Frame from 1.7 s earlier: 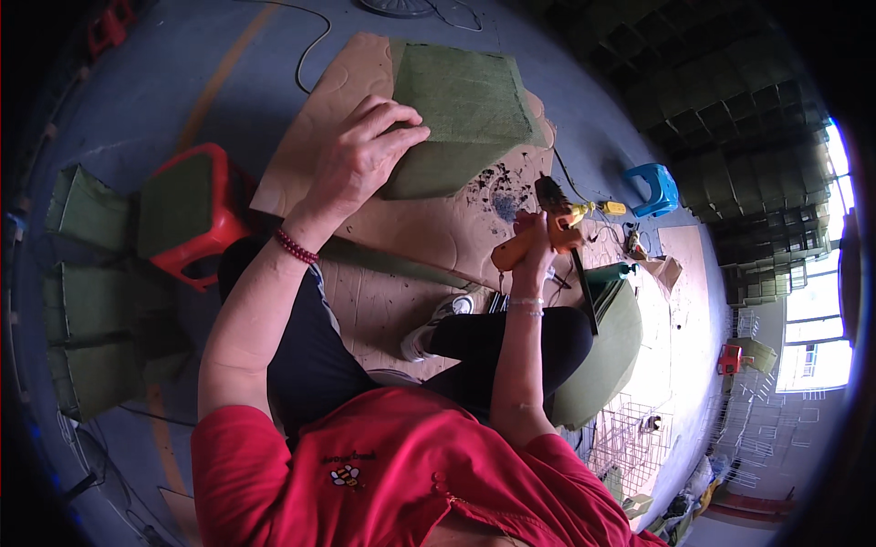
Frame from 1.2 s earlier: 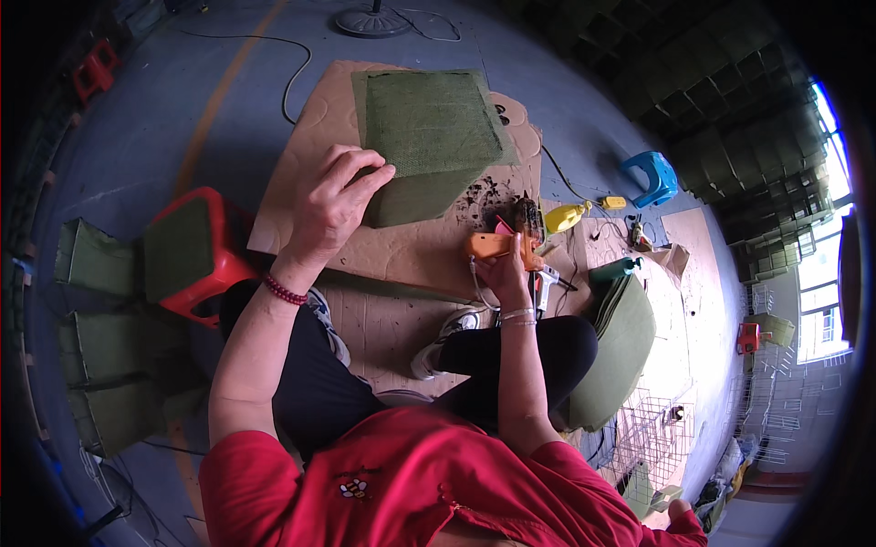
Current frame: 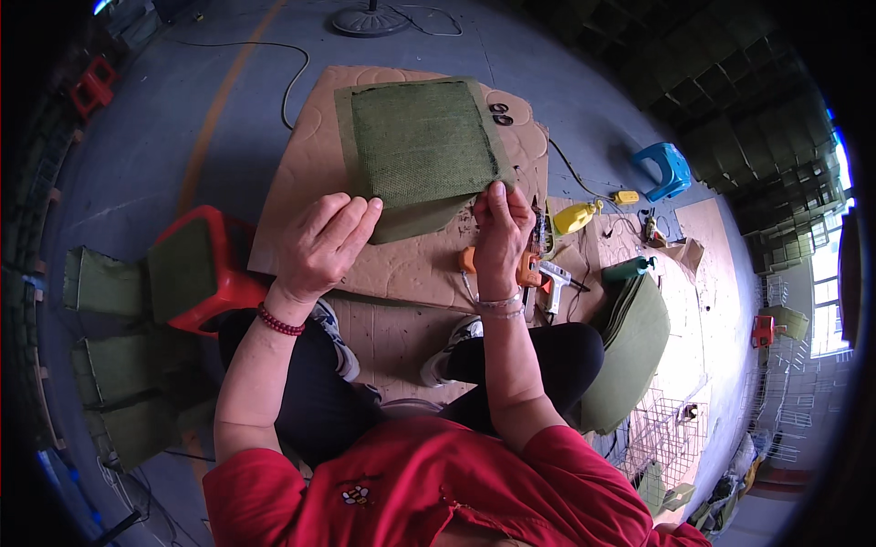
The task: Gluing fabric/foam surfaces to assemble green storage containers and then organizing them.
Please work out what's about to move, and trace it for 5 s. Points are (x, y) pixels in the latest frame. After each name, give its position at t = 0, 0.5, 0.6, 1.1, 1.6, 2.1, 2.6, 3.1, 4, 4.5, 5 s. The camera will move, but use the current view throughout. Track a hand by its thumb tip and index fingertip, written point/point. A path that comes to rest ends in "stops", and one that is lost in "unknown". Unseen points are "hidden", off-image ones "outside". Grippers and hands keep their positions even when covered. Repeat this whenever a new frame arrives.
left hand: (360, 222)/(375, 202) (357, 220)/(370, 200) (358, 223)/(372, 202) (362, 218)/(374, 197) (361, 222)/(371, 202) (360, 219)/(370, 200) (361, 219)/(369, 198) (362, 221)/(374, 199) (358, 218)/(371, 201) (357, 215)/(372, 200) (331, 100)/(333, 77)
right hand: (498, 183)/(483, 192) (471, 185)/(456, 201) (469, 187)/(457, 202) (446, 188)/(430, 200) (442, 189)/(430, 205) (416, 193)/(406, 204) (394, 194)/(386, 207) (438, 186)/(430, 203) (498, 201)/(462, 205) (501, 178)/(487, 201) (453, 206)/(455, 194)

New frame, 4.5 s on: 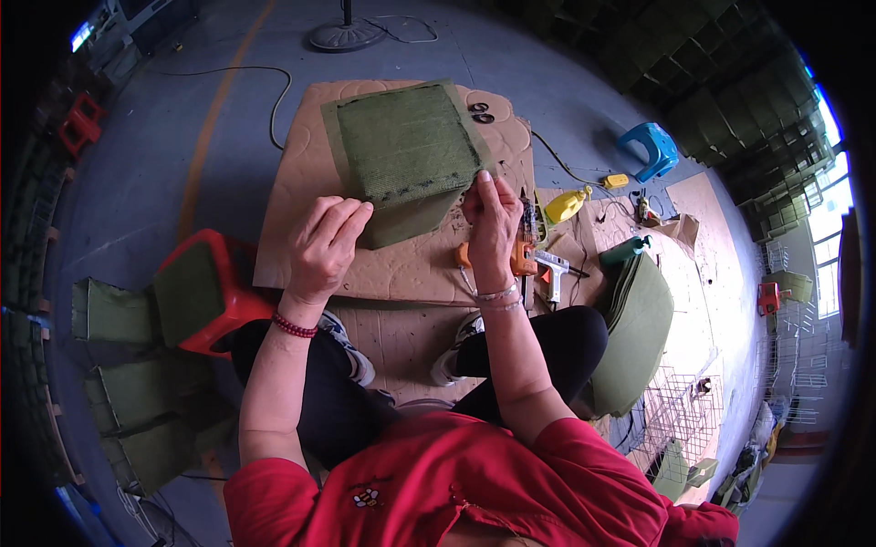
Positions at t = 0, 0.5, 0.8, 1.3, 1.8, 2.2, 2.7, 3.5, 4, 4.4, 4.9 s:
orange hot glue gun: (523, 253) (523, 253) (523, 253) (523, 253) (523, 253) (523, 253) (523, 253) (523, 253) (520, 241) (520, 245) (565, 218)
left hand: (353, 221)/(365, 205) (317, 116)/(317, 94) (358, 164)/(338, 134) (387, 197)/(369, 155) (399, 206)/(383, 164) (396, 198)/(383, 158) (392, 194)/(384, 157) (391, 191)/(381, 157) (396, 194)/(387, 159) (399, 194)/(387, 159) (390, 195)/(385, 163)
right hand: (485, 172)/(474, 195) (444, 205)/(444, 194) (442, 176)/(438, 173) (497, 183)/(467, 208) (488, 217)/(466, 230) (475, 272)/(499, 259) (515, 276)/(533, 265) (519, 276)/(533, 270) (481, 237)/(499, 262) (491, 251)/(517, 265) (539, 246)/(540, 240)

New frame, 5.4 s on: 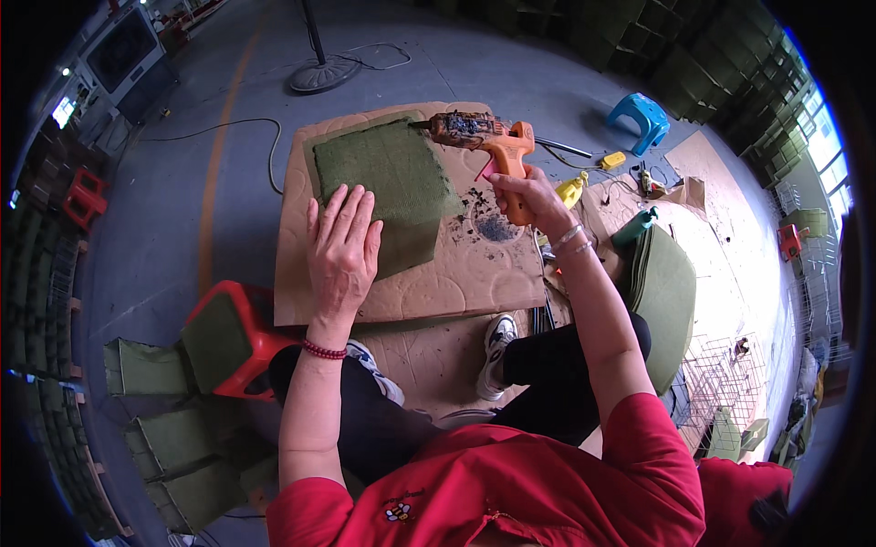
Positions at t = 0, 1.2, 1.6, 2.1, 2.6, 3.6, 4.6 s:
orange hot glue gun: (498, 145) (528, 213) (571, 249) (478, 294) (447, 294) (447, 293) (463, 287)
left hand: (376, 223)/(370, 196) (377, 210)/(368, 185) (392, 225)/(386, 196) (350, 218)/(347, 194) (346, 217)/(343, 198) (353, 214)/(350, 204) (351, 214)/(349, 204)
right hand: (493, 178)/(500, 178) (527, 253)/(531, 243) (552, 280)/(541, 245) (452, 317)/(448, 290) (419, 322)/(420, 311) (420, 321)/(423, 311) (437, 311)/(439, 300)

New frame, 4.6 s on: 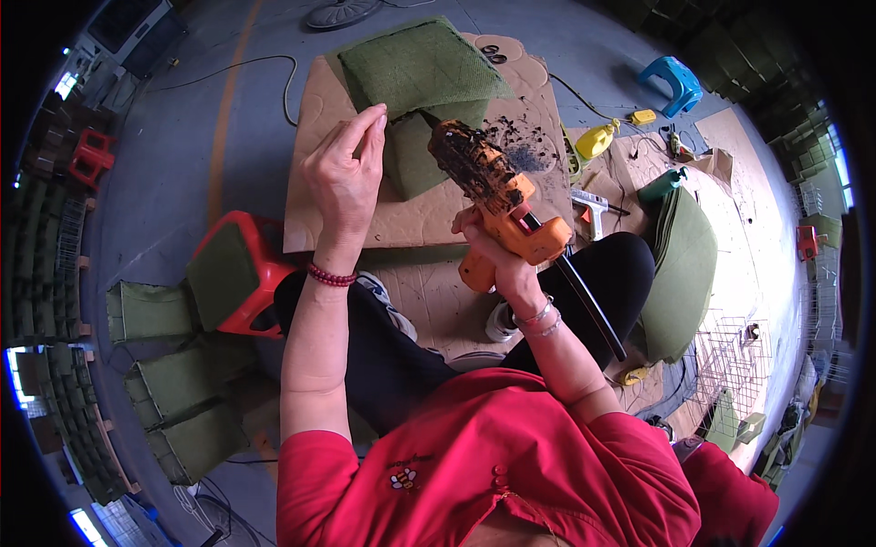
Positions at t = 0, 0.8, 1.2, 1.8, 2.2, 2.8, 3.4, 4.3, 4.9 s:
orange hot glue gun: (501, 202) (515, 195) (520, 192) (509, 194) (527, 192) (552, 183) (558, 173) (551, 180) (548, 182)
green fabric container: (418, 93) (418, 95) (415, 95) (419, 95) (418, 98) (427, 105) (426, 113) stops
left hand: (378, 119)/(376, 109) (393, 120)/(393, 105) (392, 107)/(387, 101) (397, 105)/(389, 100) (407, 113)/(401, 105) (425, 98)/(417, 94) (416, 83)/(407, 92) (421, 84)/(412, 90) (424, 88)/(415, 93)
right hand: (467, 233)/(470, 220) (485, 222)/(483, 204) (491, 215)/(497, 198) (485, 220)/(486, 200) (498, 212)/(504, 192) (530, 196)/(535, 178) (542, 177)/(541, 166) (535, 187)/(534, 175) (533, 189)/(530, 178)

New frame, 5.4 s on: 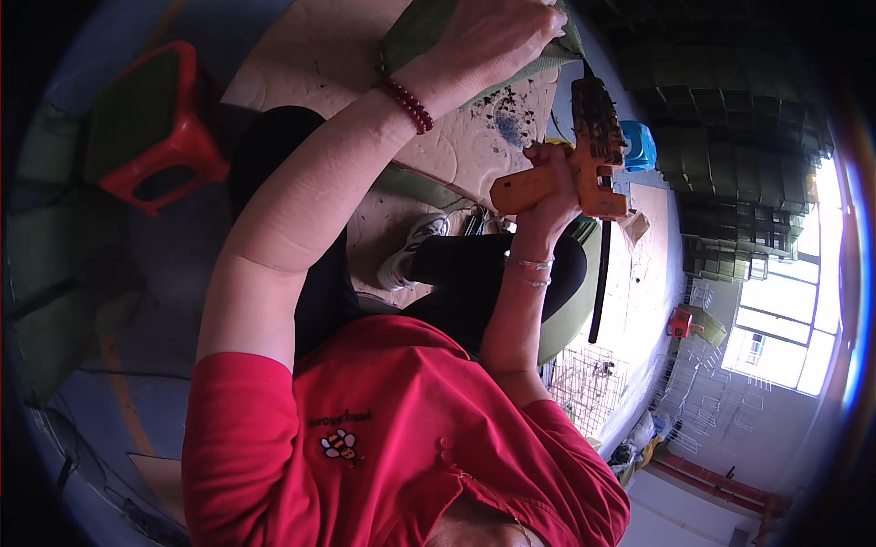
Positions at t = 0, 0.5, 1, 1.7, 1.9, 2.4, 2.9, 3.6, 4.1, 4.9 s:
orange hot glue gun: (591, 161) (590, 160) (574, 164) (523, 139) (502, 143) (535, 144) stops
green fabric container: (495, 38) (492, 36) (504, 38) (523, 26) (519, 27) (492, 16) (504, 5) (500, 3) outside (498, 7)
left hand: (556, 20)/(543, 22) (556, 23)/(542, 22) (548, 25)/(540, 24) (482, 56)/(498, 37) (466, 61)/(460, 6) (412, 26)/(399, 12) (515, 40)/(507, 58) (507, 43)/(496, 60) (507, 42)/(495, 66) (496, 45)/(487, 66)
right hand: (555, 151)/(557, 146) (549, 152)/(555, 146) (529, 161)/(540, 150) (509, 146)/(523, 149) (486, 160)/(517, 145) (572, 81)/(529, 82) (541, 61)/(524, 68) (527, 61)/(511, 68) (523, 54)/(509, 59) (519, 62)/(507, 68)

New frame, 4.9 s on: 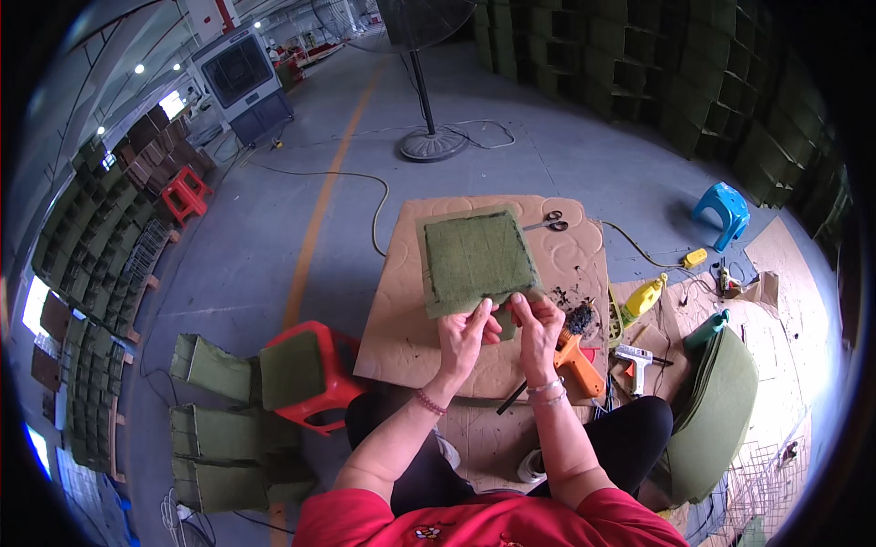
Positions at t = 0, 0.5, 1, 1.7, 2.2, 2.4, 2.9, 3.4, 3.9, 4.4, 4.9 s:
green fabric container: (478, 263) (473, 261) (473, 263) (473, 263) (473, 262) (472, 262) (475, 279) (464, 278) stops
left hand: (487, 300)/(497, 311) (474, 299)/(484, 306) (456, 301)/(470, 311) (441, 302)/(456, 311) (438, 302)/(449, 317) (439, 303)/(447, 319) (424, 234)/(428, 220) (403, 260)/(391, 248) (431, 237)/(422, 220) (476, 339)/(466, 262) (476, 321)/(463, 251)
right hand: (517, 294)/(513, 302) (498, 294)/(494, 307) (486, 301)/(483, 311) (464, 302)/(463, 313) (453, 304)/(452, 315) (450, 301)/(449, 315) (463, 326)/(474, 350) (518, 285)/(510, 292) (522, 310)/(525, 292) (494, 325)/(499, 328) (557, 336)/(565, 329)

